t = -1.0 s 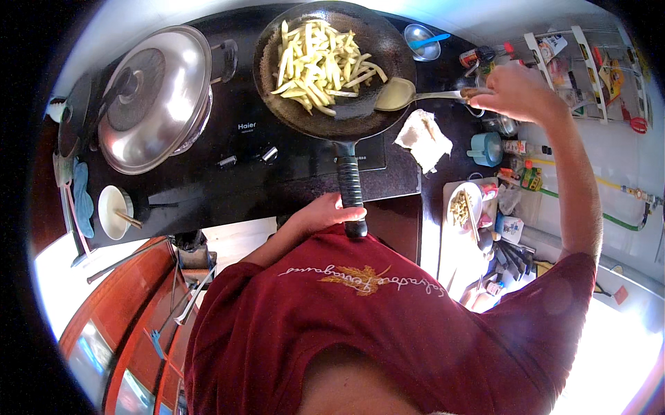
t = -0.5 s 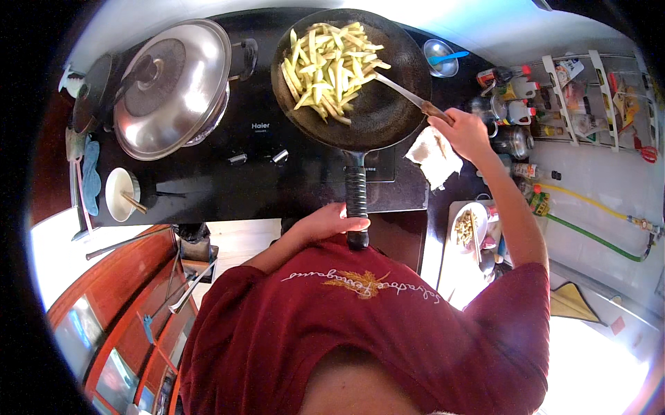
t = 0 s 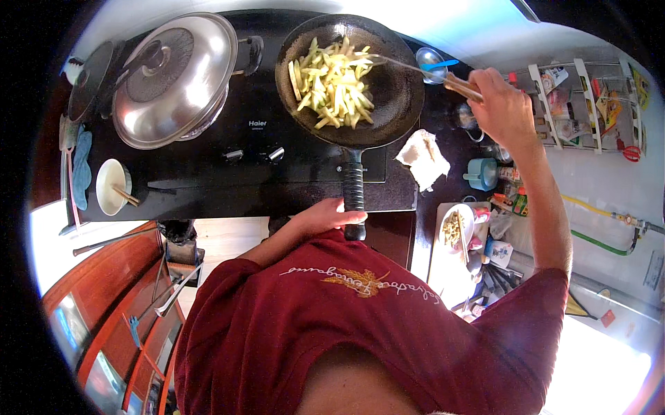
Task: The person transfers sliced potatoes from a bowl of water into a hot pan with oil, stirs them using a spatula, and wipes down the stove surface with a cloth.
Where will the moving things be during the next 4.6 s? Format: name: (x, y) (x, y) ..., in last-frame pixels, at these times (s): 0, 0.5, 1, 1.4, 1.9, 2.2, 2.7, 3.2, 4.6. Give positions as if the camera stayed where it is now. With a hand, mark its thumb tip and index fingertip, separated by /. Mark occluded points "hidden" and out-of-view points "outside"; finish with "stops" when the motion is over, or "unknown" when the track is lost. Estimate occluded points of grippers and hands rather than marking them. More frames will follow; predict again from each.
metal spatula with wooden handle: (418, 71) (381, 60) (408, 88) (415, 103) (378, 79) (397, 81) (389, 94) (386, 59) (412, 66)
pile of sliced potato strips: (332, 83) (330, 91) (344, 96) (345, 97) (349, 100) (350, 99) (355, 87) (363, 94) (338, 83)
right hand: (474, 97)/(474, 81) (432, 76)/(406, 60) (446, 120)/(437, 95) (446, 143)/(447, 116) (442, 101)/(413, 86) (461, 107)/(447, 82) (437, 106)/(432, 92) (449, 66)/(449, 62) (463, 53)/(458, 46)

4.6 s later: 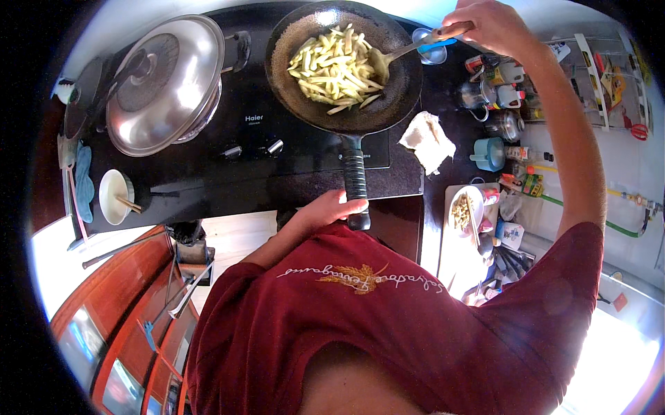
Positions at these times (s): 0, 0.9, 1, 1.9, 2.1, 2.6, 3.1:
metal spatula with wooden handle: (412, 47) (389, 12) (388, 10) (381, 89) (378, 115) (364, 121) (358, 125)
left hand: (364, 205)/(358, 206) (365, 204)/(353, 208) (364, 203)/(352, 208) (340, 214)/(340, 215) (334, 211)/(331, 214) (320, 216)/(317, 221) (294, 216)/(294, 218)
right hand: (464, 30)/(457, 24) (445, 13)/(431, 5) (450, 12)/(437, 2) (425, 139)/(431, 116) (393, 178)/(408, 161) (371, 175)/(390, 166) (389, 204)/(377, 204)

